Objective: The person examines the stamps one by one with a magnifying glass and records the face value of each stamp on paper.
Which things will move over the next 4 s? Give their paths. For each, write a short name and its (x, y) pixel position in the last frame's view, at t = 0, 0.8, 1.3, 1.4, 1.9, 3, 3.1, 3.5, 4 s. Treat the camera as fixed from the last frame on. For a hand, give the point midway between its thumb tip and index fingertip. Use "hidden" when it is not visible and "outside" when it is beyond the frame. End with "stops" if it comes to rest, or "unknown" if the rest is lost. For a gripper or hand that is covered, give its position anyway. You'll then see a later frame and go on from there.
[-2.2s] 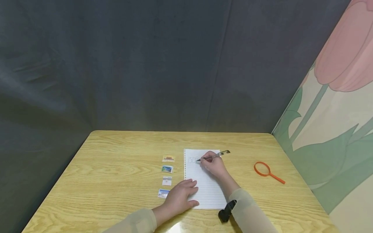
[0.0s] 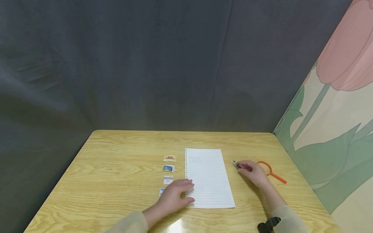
left hand: (198, 192) (180, 181) (172, 177) stops
right hand: (242, 167) (243, 169) (253, 164) (257, 163) (268, 165) (275, 172) stops

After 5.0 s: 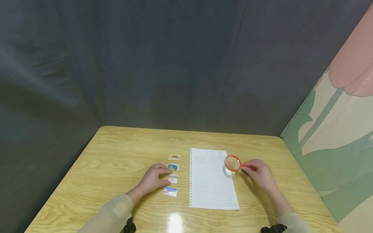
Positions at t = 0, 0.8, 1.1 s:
orange magnifying glass: (241, 166) (195, 172) hidden
right hand: (247, 168) (201, 173) unknown

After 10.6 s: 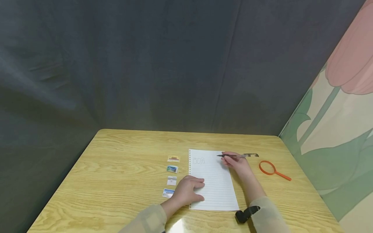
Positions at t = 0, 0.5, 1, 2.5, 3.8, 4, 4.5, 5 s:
black and clear pen: (238, 155) (231, 156) (229, 156) (226, 155) (226, 158) (227, 157) (227, 155) hidden
right hand: (227, 155) (222, 157) (221, 158) (219, 158) (219, 162) (220, 161) (221, 158) unknown

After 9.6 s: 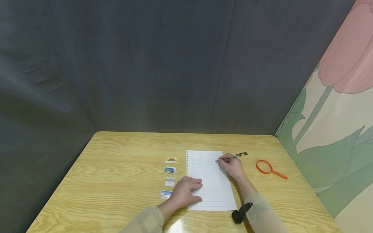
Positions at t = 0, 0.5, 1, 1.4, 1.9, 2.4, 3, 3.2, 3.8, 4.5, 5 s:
black and clear pen: (231, 157) (235, 157) (235, 159) (234, 157) (233, 158) (234, 159) (235, 164) (231, 167) (236, 172) (254, 174) (256, 178)
right hand: (224, 161) (227, 160) (228, 163) (226, 160) (226, 161) (225, 162) (224, 160) (224, 160) (230, 159) (246, 165) (247, 169)

